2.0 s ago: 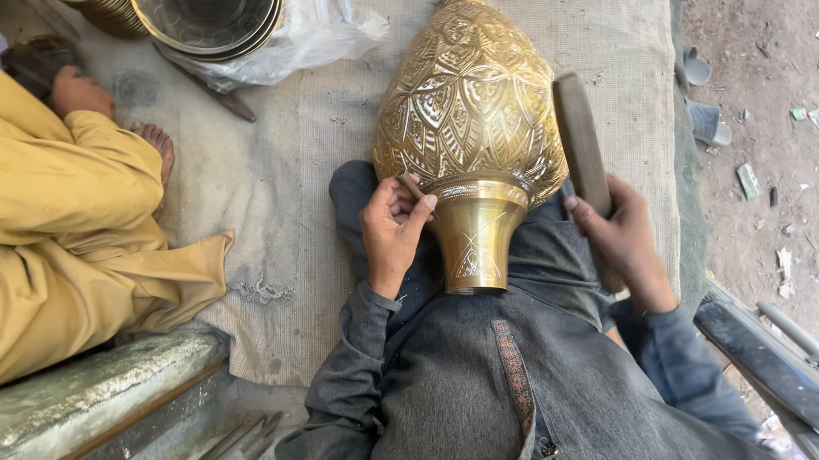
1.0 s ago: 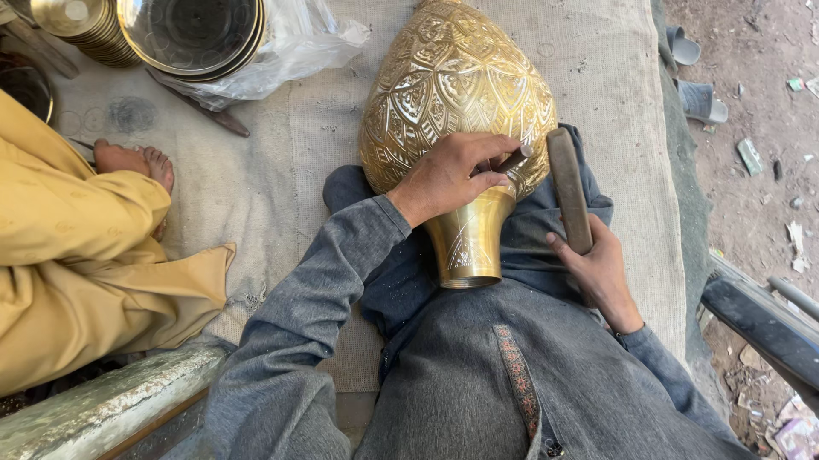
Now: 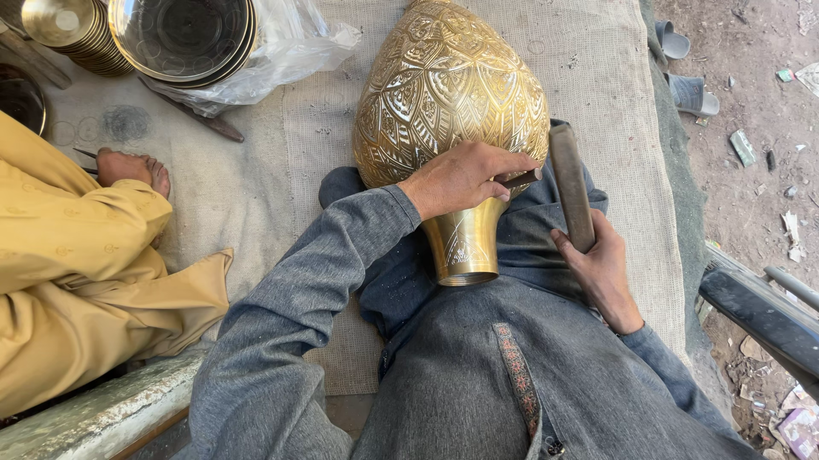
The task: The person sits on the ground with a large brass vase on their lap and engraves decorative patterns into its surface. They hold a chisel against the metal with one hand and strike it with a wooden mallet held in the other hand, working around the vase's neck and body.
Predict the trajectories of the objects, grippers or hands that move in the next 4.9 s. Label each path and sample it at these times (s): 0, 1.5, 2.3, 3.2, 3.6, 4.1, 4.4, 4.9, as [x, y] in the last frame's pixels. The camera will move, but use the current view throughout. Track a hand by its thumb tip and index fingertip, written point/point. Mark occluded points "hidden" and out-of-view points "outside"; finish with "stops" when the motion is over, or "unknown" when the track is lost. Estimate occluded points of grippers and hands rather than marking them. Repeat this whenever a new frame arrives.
wooden mallet stick: [571, 192] [619, 188] [600, 195] [621, 215] [616, 196] [588, 186] [610, 194] [620, 192]
right hand: [552, 231]/[567, 214] [562, 217]/[568, 209] [558, 224]/[568, 210] [562, 222]/[568, 219] [557, 217]/[561, 214] [562, 226]/[575, 206] [567, 224]/[576, 213] [573, 220]/[584, 211]

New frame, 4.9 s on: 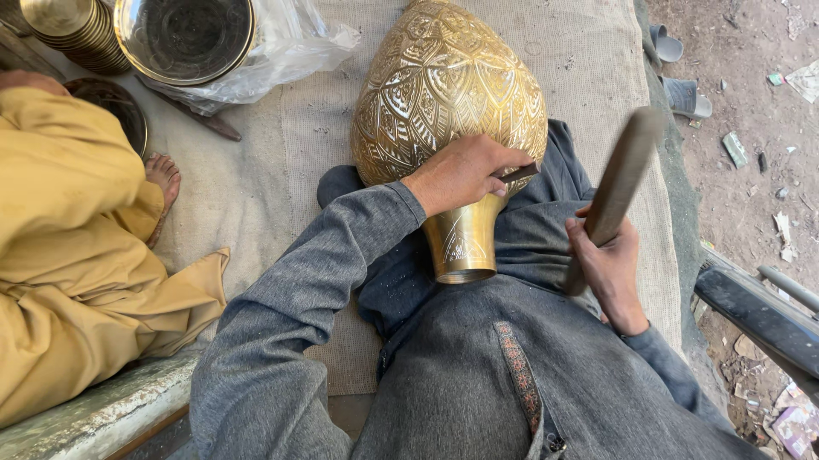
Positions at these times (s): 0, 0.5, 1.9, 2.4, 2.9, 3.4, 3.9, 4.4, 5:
wooden mallet stick: [616, 192] [609, 193] [620, 188] [581, 187] [571, 190] [578, 183] [595, 177] [601, 167] [563, 136]
small metal chisel: [517, 175] [516, 172] [508, 173] [506, 172] [507, 175] [504, 177] [498, 180] [498, 179] [393, 179]
left hand: [508, 194]/[533, 162] [506, 192]/[530, 159] [498, 191]/[520, 156] [497, 191]/[519, 154] [497, 196]/[515, 162] [494, 198]/[512, 160] [492, 201]/[509, 162] [492, 201]/[511, 161] [410, 180]/[388, 166]
right hand: [570, 219]/[581, 211] [569, 220]/[582, 216] [574, 218]/[588, 218] [573, 232]/[589, 212] [580, 228]/[592, 207] [582, 222]/[600, 212] [582, 214]/[602, 203] [579, 209]/[596, 195] [572, 185]/[580, 120]

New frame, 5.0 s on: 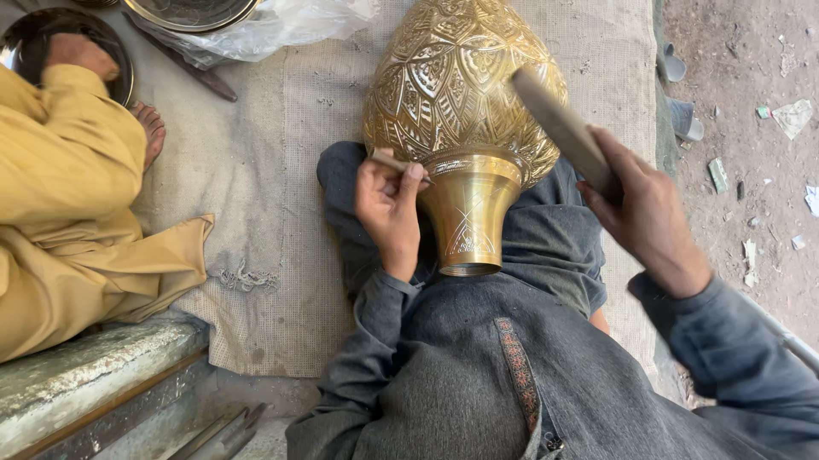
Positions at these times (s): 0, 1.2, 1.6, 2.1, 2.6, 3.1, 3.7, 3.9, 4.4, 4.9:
wooden mallet stick: [573, 141] [475, 71] [467, 79] [483, 69] [479, 63] [459, 80] [508, 75] [488, 92] [522, 79] [538, 80]
small metal chisel: [397, 164] [405, 177] [404, 176] [411, 176] [412, 176] [410, 178] [414, 181] [411, 181] [417, 182] [421, 181]
left hand: [414, 166]/[392, 148] [425, 176]/[404, 162] [425, 175]/[405, 163] [430, 176]/[411, 163] [432, 177]/[412, 164] [432, 178]/[412, 167] [434, 181]/[417, 171] [434, 182]/[413, 170] [436, 180]/[419, 171] [442, 183]/[423, 169]
right hand: [575, 191]/[593, 127] [438, 145]/[398, 145] [440, 138]/[433, 123] [449, 136]/[409, 144] [446, 135]/[403, 109] [444, 138]/[386, 109] [481, 137]/[466, 128] [457, 138]/[391, 106] [491, 133]/[478, 123] [510, 133]/[487, 123]

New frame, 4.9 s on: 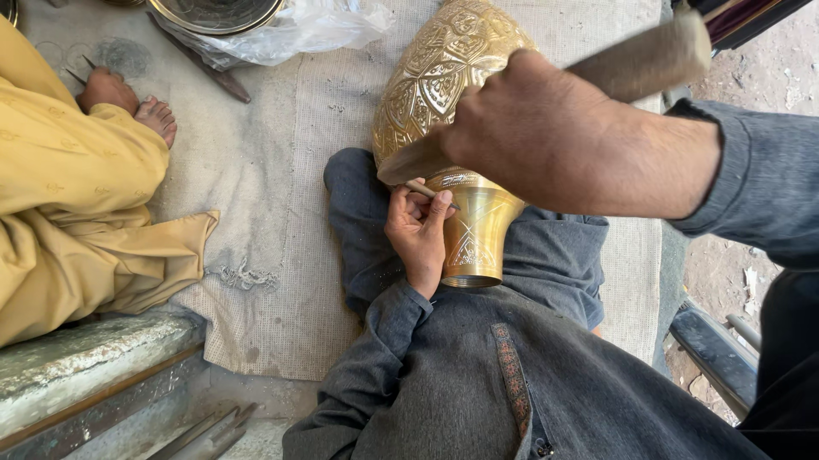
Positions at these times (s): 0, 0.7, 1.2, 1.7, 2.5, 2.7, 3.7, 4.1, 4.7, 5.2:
wooden mallet stick: [544, 98] [575, 95] [586, 95] [600, 98] [461, 100] [474, 111] [526, 110] [506, 106] [572, 107] [587, 103]
left hand: [445, 194]/[428, 179] [451, 195]/[432, 180] [454, 196]/[437, 182] [442, 198]/[424, 183] [432, 191]/[408, 178] [434, 191]/[411, 177] [440, 193]/[418, 180] [441, 192]/[421, 178] [445, 191]/[428, 179] [451, 192]/[434, 184]
right hand: [515, 148]/[493, 138] [534, 145]/[502, 126] [536, 135]/[472, 110] [552, 135]/[486, 104] [454, 125]/[381, 92] [456, 144]/[372, 119] [493, 142]/[444, 118] [480, 144]/[404, 112] [532, 143]/[504, 131] [546, 134]/[524, 125]

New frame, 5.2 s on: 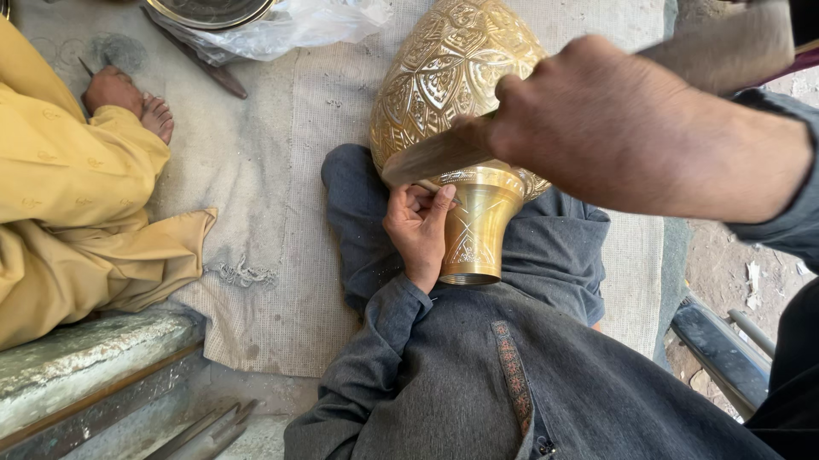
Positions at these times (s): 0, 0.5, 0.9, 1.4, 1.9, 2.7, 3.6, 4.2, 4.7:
wooden mallet stick: [589, 97] [593, 91] [548, 111] [598, 133] [543, 210] [610, 238] [589, 227] [547, 231] [548, 231]
small metal chisel: [430, 187] [430, 184] [429, 183] [400, 187] [479, 184] [488, 201] stops
left hand: [451, 187]/[433, 180] [451, 190]/[430, 174] [451, 190]/[431, 175] [420, 190]/[400, 176] [473, 209]/[491, 171] [480, 216]/[512, 186] stops
right hand: [547, 129]/[524, 120] [552, 127]/[510, 112] [516, 130]/[455, 101] [581, 182]/[547, 101] [528, 250]/[549, 234] [554, 248]/[566, 243] [558, 250]/[575, 242] [554, 261]/[566, 247] [559, 264]/[574, 254]

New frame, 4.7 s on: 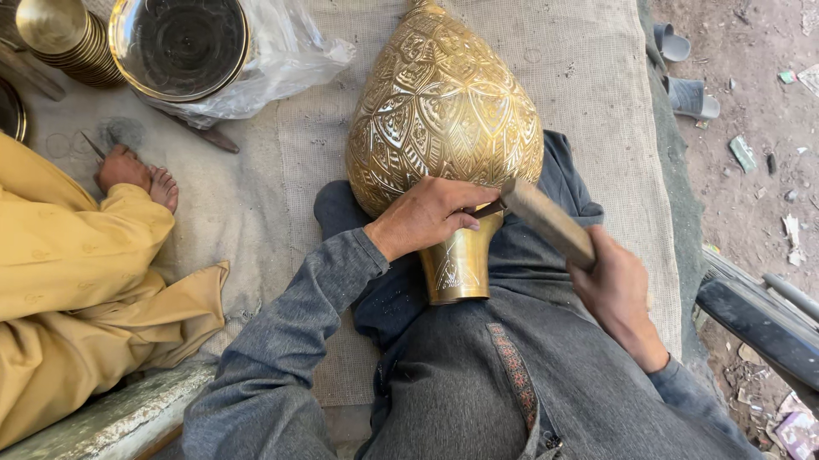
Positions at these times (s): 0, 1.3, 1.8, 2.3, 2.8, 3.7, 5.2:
wooden mallet stick: [553, 225] [590, 218] [560, 208] [548, 178] [593, 164] [551, 162] [581, 158]
small metal chisel: [488, 210] [488, 212] [483, 208] [434, 199] [445, 196] [438, 202] [444, 181]
left hand: [479, 226]/[499, 192] [479, 229]/[501, 198] [478, 224]/[494, 191] [451, 210]/[433, 181] [460, 204]/[448, 175] [454, 207]/[437, 198] [457, 195]/[447, 165]
right hand: [569, 256]/[583, 244] [570, 249]/[596, 236] [563, 245]/[582, 212] [565, 216]/[563, 157] [568, 186]/[533, 141] [545, 190]/[502, 137] [576, 208]/[601, 135]

